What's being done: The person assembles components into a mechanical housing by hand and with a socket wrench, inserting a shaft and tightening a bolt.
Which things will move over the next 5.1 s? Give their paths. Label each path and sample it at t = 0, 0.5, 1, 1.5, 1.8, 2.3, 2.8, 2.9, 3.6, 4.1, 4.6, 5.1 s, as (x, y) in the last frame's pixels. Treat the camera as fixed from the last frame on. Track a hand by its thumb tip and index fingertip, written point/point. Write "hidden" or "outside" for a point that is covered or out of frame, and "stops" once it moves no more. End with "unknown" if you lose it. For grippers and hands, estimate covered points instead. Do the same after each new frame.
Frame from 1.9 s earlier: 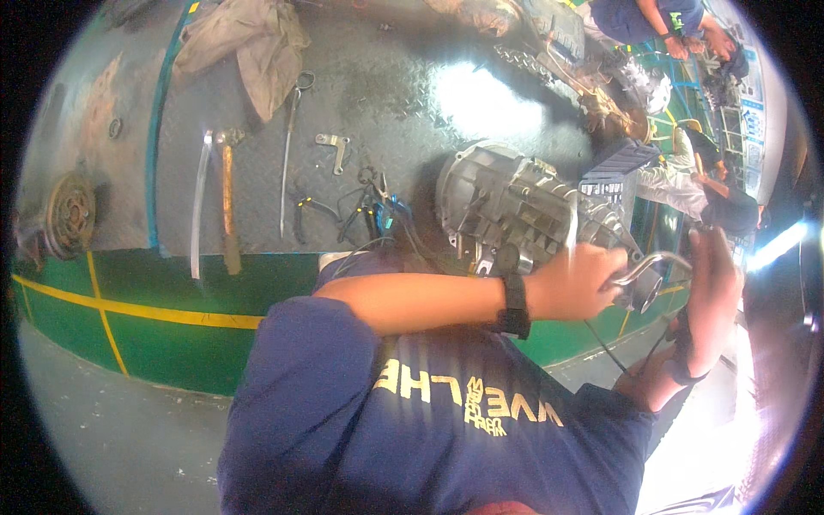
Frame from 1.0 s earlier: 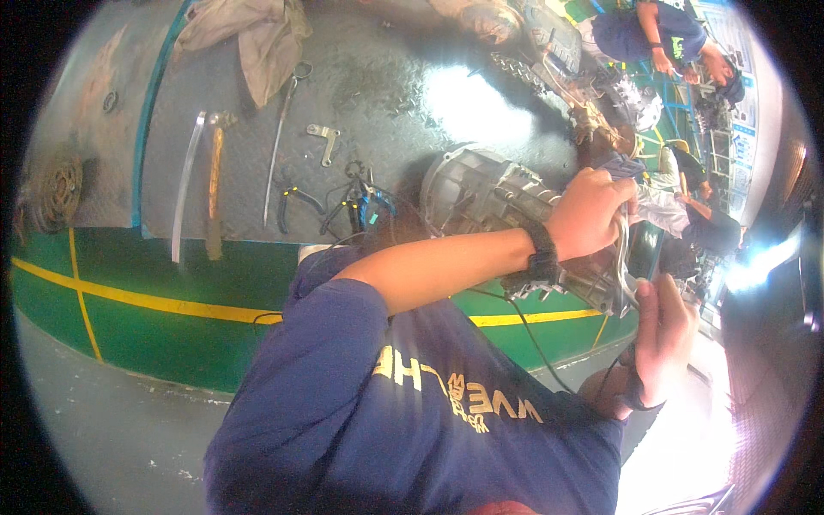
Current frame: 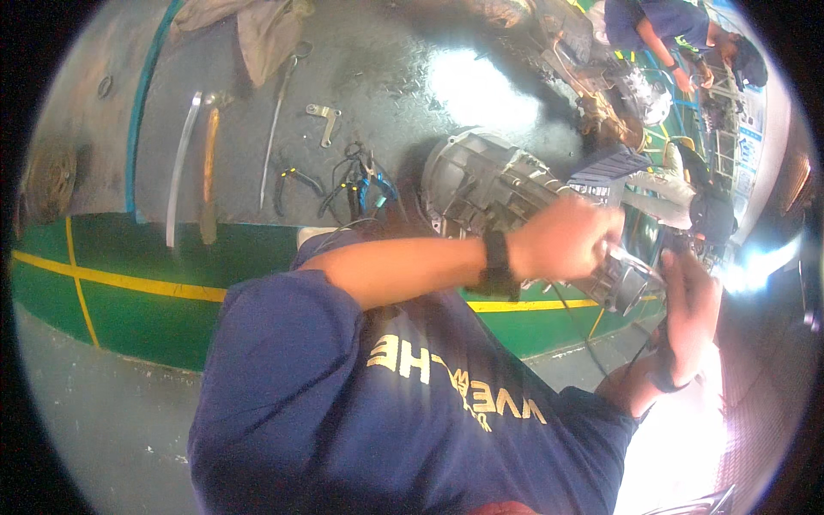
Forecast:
chrome speed-handle socket wrench: (610, 248) (611, 282) (631, 238) (619, 263) (613, 274) (584, 272) (617, 223) (629, 218) (677, 231) (650, 201) (658, 206) (654, 222)
left hand: (603, 258)/(607, 248) (610, 284)/(610, 269) (635, 247)/(642, 217) (615, 291)/(617, 260) (607, 295)/(594, 277) (593, 286)/(556, 280) (623, 187)/(591, 208) (643, 177)/(611, 196) (688, 202)/(651, 212) (654, 167)/(632, 178) (664, 177)/(634, 185) (640, 218)/(619, 218)
right hand: (670, 261)/(675, 274) (681, 227)/(681, 241) (656, 265)/(661, 286) (692, 185)/(686, 195) (697, 206)/(692, 212) (699, 290)/(670, 300) (698, 321)/(663, 327) (697, 320)/(661, 324) (739, 320)/(708, 322) (713, 263)/(686, 271) (726, 270)/(697, 277) (727, 245)/(701, 257)

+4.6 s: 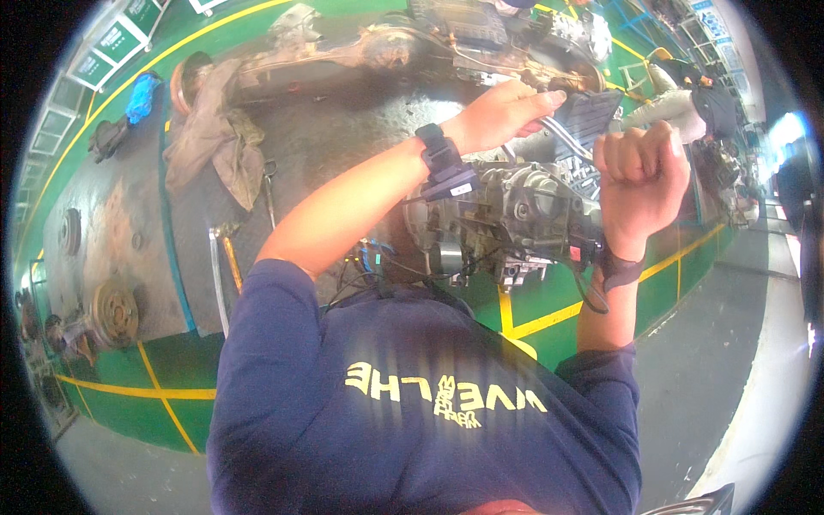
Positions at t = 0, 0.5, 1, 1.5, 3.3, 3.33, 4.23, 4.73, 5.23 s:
chrome speed-handle socket wrench: (556, 130) (570, 149) (558, 145) (560, 163) (543, 132) (543, 134) (574, 161) (570, 158) (561, 129)
left hand: (557, 98)/(539, 128) (553, 156)/(545, 169) (540, 146)/(544, 139) (559, 194)/(562, 186) (544, 147)/(549, 140) (544, 150)/(549, 145) (561, 165)/(574, 172) (551, 162)/(562, 159) (550, 142)/(556, 153)
right hand: (674, 137)/(650, 173) (670, 110)/(651, 148) (631, 153)/(610, 178) (573, 96)/(569, 111) (632, 124)/(611, 128) (634, 124)/(612, 129) (658, 142)/(633, 141) (648, 166)/(625, 160) (649, 133)/(624, 129)

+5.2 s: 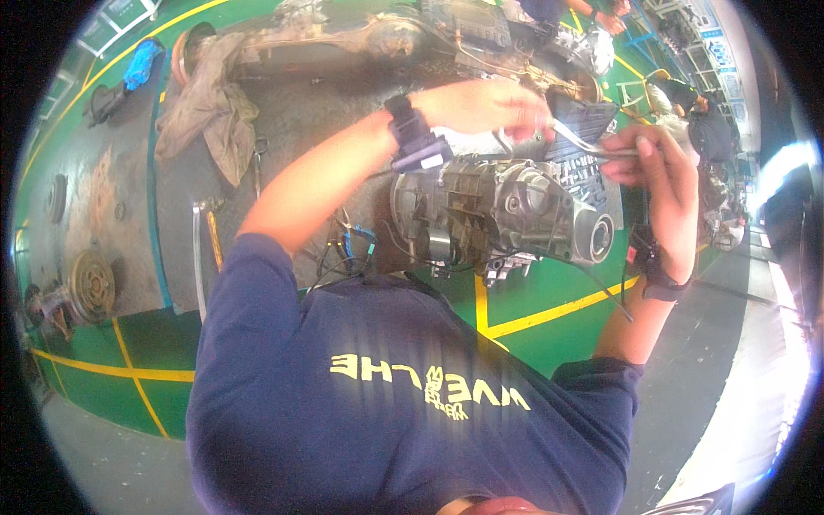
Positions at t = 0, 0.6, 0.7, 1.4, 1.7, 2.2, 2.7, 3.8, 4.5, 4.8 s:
chrome speed-handle socket wrench: (559, 127) (562, 177) (565, 173) (558, 113) (555, 122) (594, 164) (609, 205) (594, 242) (601, 241) (601, 244)
left hand: (547, 139)/(551, 151) (586, 150)/(587, 163) (575, 144)/(578, 159) (554, 120)/(562, 95) (457, 130)/(465, 118) (463, 160)/(471, 155) (478, 147)/(485, 139) (464, 194)/(476, 167) (470, 212)/(492, 187) (471, 217)/(489, 184)
right hand: (644, 138)/(620, 133) (620, 111)/(599, 115) (618, 97)/(597, 106) (569, 108)/(551, 118) (643, 105)/(622, 114) (729, 181)/(700, 183) (752, 256)/(727, 251) (744, 292)/(730, 307) stops

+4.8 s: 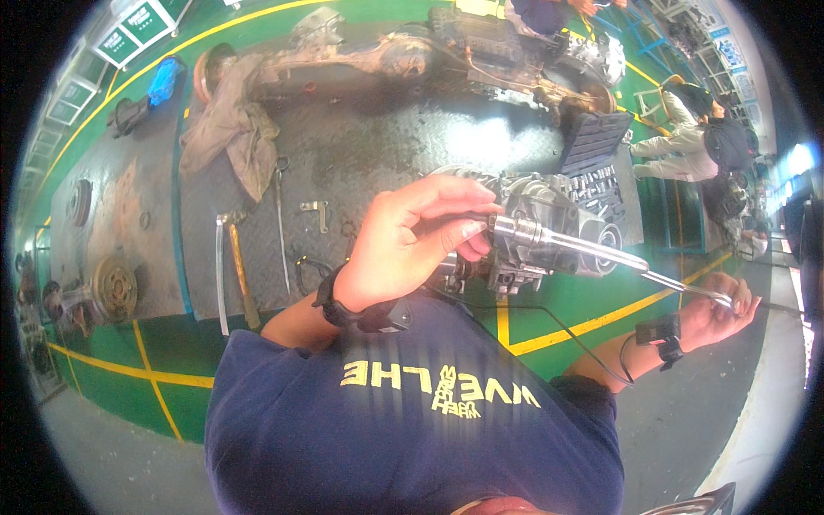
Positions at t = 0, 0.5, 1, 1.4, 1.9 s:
chrome speed-handle socket wrench: (613, 255) (616, 267) (601, 270) (590, 271) (573, 270)
small dark bolt: (474, 219) (431, 232) hidden hidden hidden
left hand: (468, 226)/(485, 194) (429, 229)/(438, 215) (309, 279)/(312, 279) (314, 249)/(316, 248) (286, 158)/(288, 158)
right hand: (754, 297)/(741, 312) (747, 334)/(738, 340) (752, 318)/(741, 325) (749, 317)/(731, 336) (736, 294)/(717, 313)

